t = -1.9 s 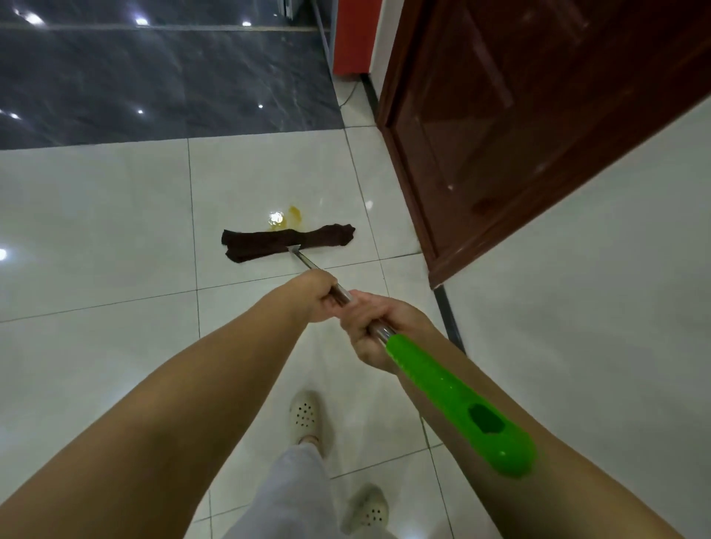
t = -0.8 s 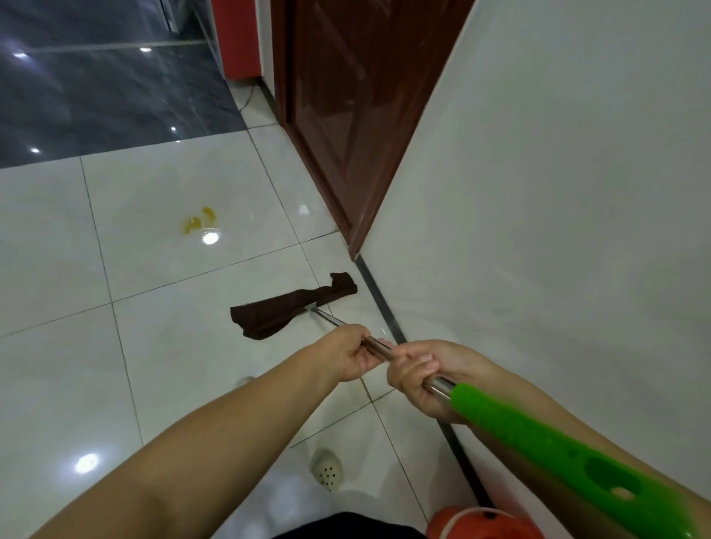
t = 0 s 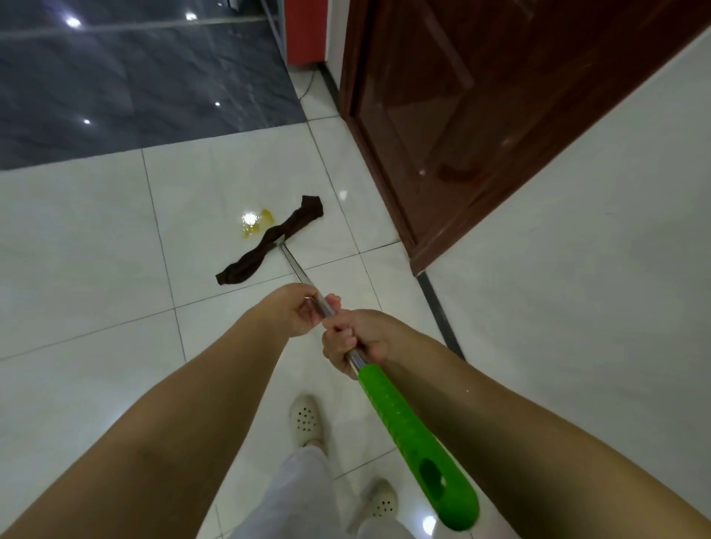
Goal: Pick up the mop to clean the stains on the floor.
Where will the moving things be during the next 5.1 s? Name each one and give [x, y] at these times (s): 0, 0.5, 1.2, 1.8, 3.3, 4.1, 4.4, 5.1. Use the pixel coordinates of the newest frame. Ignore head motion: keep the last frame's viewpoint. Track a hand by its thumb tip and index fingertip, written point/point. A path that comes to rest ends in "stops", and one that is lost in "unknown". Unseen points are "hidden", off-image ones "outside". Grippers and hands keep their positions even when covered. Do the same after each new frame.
mop with green grip and brown cloth head: [324, 308] [320, 377] outside outside [296, 158] [371, 125] [398, 129] [322, 74]
left hand: [321, 295]/[327, 299] [319, 354]/[325, 363] outside [332, 511]/[336, 526] [292, 165]/[299, 167] [354, 141]/[362, 146] [376, 146]/[387, 145] [309, 93]/[318, 93]
right hand: [324, 332]/[336, 307] [317, 407]/[335, 391] outside outside [290, 142]/[292, 133] [380, 99]/[388, 92] [406, 105]/[415, 97] [324, 53]/[331, 44]

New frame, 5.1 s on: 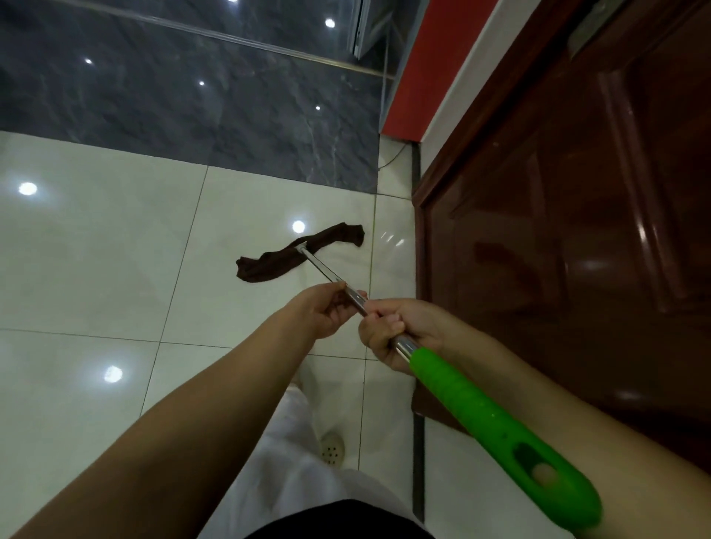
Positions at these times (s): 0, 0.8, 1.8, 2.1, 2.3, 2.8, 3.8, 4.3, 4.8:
mop with green grip and brown cloth head: [357, 300] [270, 180] [410, 346] [392, 357] [342, 358] [195, 327] [186, 152] [279, 201] [392, 326]
left hand: [345, 285]/[352, 294] [270, 182]/[279, 187] [398, 326]/[413, 327] [380, 336]/[391, 336] [334, 336]/[343, 335] [205, 313]/[211, 308] [198, 162]/[205, 156] [280, 201]/[286, 203] [382, 305]/[391, 311]
right hand: [358, 309]/[367, 314] [260, 183]/[268, 172] [417, 355]/[436, 340] [395, 373]/[410, 363] [343, 380]/[353, 364] [175, 343]/[176, 320] [174, 139]/[180, 122] [274, 189]/[277, 172] [399, 329]/[409, 320]

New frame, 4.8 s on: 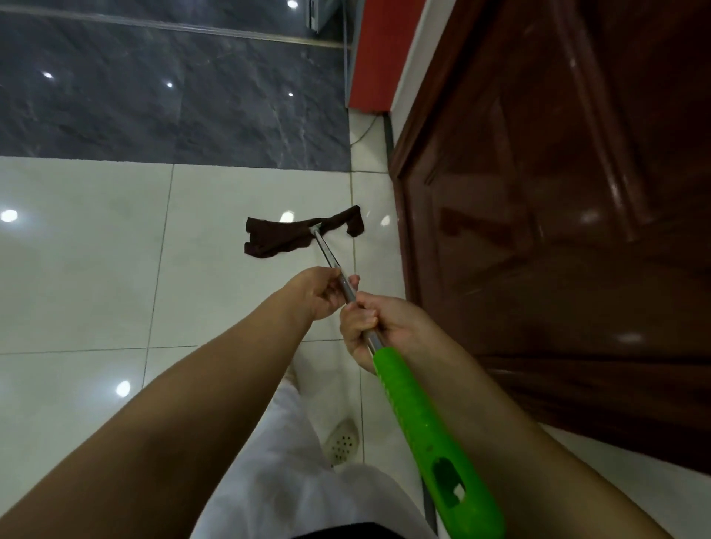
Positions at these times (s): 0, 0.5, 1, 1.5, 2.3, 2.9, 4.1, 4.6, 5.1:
mop with green grip and brown cloth head: [348, 291] [385, 409] [244, 537] outside outside outside outside hidden outside
left hand: [342, 274]/[352, 278] [373, 370]/[381, 376] [265, 466]/[260, 499] outside [39, 491]/[51, 484] outside outside outside outside
right hand: [347, 291]/[353, 278] [387, 427]/[393, 430] outside outside outside outside unknown

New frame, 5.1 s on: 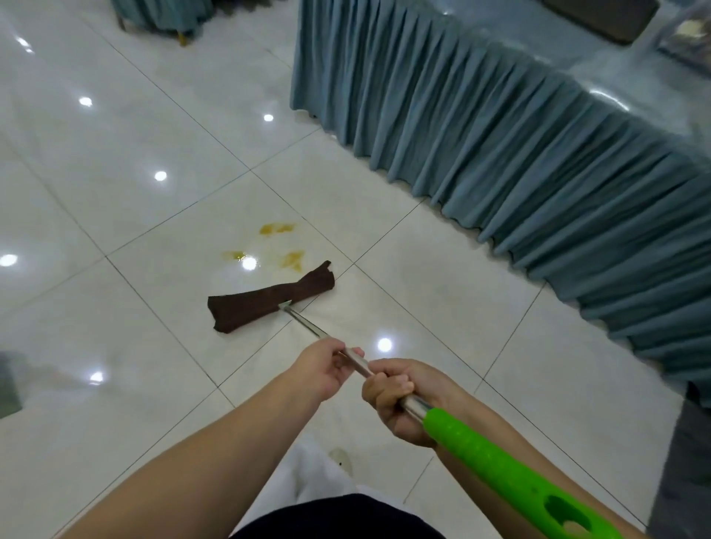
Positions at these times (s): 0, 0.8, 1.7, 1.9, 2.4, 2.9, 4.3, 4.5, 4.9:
mop with green grip and brown cloth head: [358, 362] [291, 232] [292, 198] [340, 219] [455, 276] [465, 305] [310, 391] [362, 408] [517, 438]
left hand: [345, 349]/[347, 348] [289, 237]/[291, 236] [289, 205]/[290, 203] [330, 226]/[334, 224] [431, 276]/[433, 276] [444, 301]/[449, 302] [296, 379]/[305, 380] [343, 395]/[351, 394] [475, 415]/[485, 418]
right hand: [367, 370]/[363, 358] [284, 216]/[289, 205] [287, 186]/[297, 175] [341, 211]/[351, 197] [473, 265]/[471, 255] [481, 306]/[493, 296] [311, 405]/[319, 389] [374, 427]/[378, 410] [552, 461]/[569, 457]

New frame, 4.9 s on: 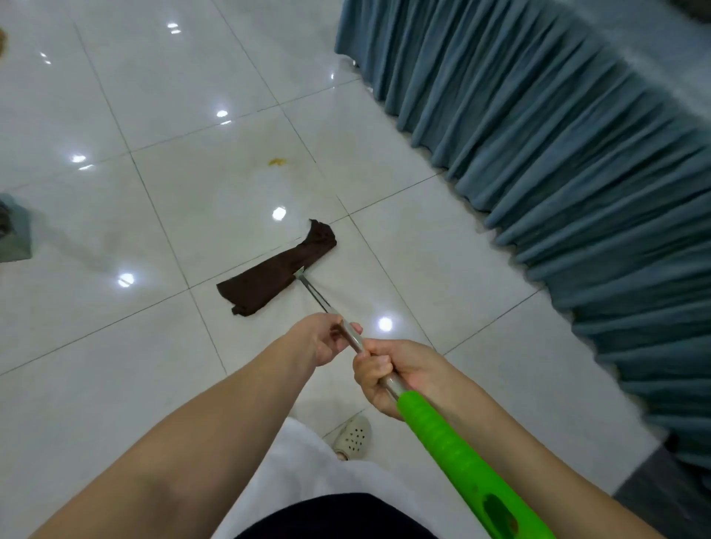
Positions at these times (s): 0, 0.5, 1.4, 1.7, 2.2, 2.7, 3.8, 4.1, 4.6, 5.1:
mop with green grip and brown cloth head: [352, 337] [446, 373] [398, 159] [394, 123] [444, 97] [516, 95] [393, 20] [360, 10] outside outside
left hand: [342, 323]/[347, 326] [428, 350]/[433, 357] [387, 166]/[390, 169] [383, 135]/[388, 135] [426, 112]/[434, 109] [492, 114]/[496, 106] [371, 41]/[378, 38] [343, 30]/[348, 29] [366, 16]/[374, 9] [417, 0]/outside
right hand: [354, 348]/[365, 342] [461, 383]/[467, 374] [401, 147]/[411, 138] [395, 110]/[407, 98] [456, 80]/[463, 66] [540, 64]/[534, 59] outside outside outside outside

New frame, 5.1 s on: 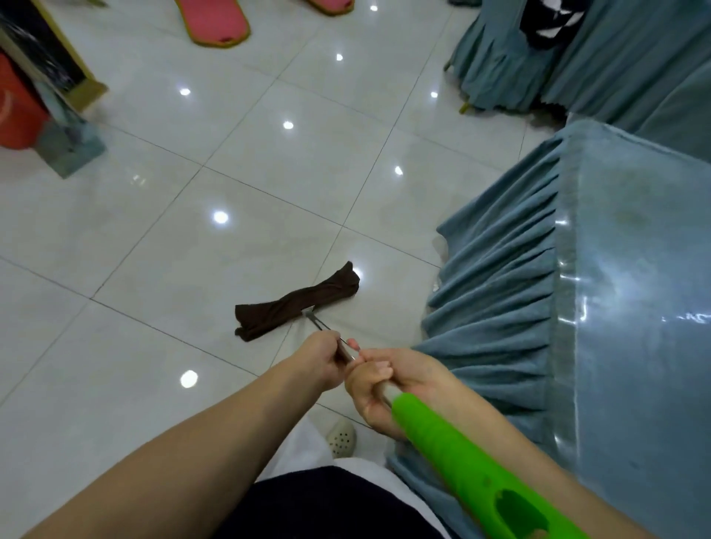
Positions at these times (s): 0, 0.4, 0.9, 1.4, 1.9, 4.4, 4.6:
mop with green grip and brown cloth head: [348, 353] [322, 305] [244, 197] [210, 146] [312, 135] [159, 73] [192, 72]
left hand: [340, 341]/[348, 341] [311, 294]/[319, 297] [240, 203]/[245, 202] [212, 159]/[218, 154] [304, 152]/[305, 148] [159, 94]/[162, 86] [190, 99]/[192, 90]
right hand: [353, 350]/[359, 338] [323, 305]/[330, 293] [239, 183]/[240, 168] [206, 135]/[206, 112] [317, 114]/[310, 103] [159, 57]/[157, 48] [188, 48]/[186, 38]

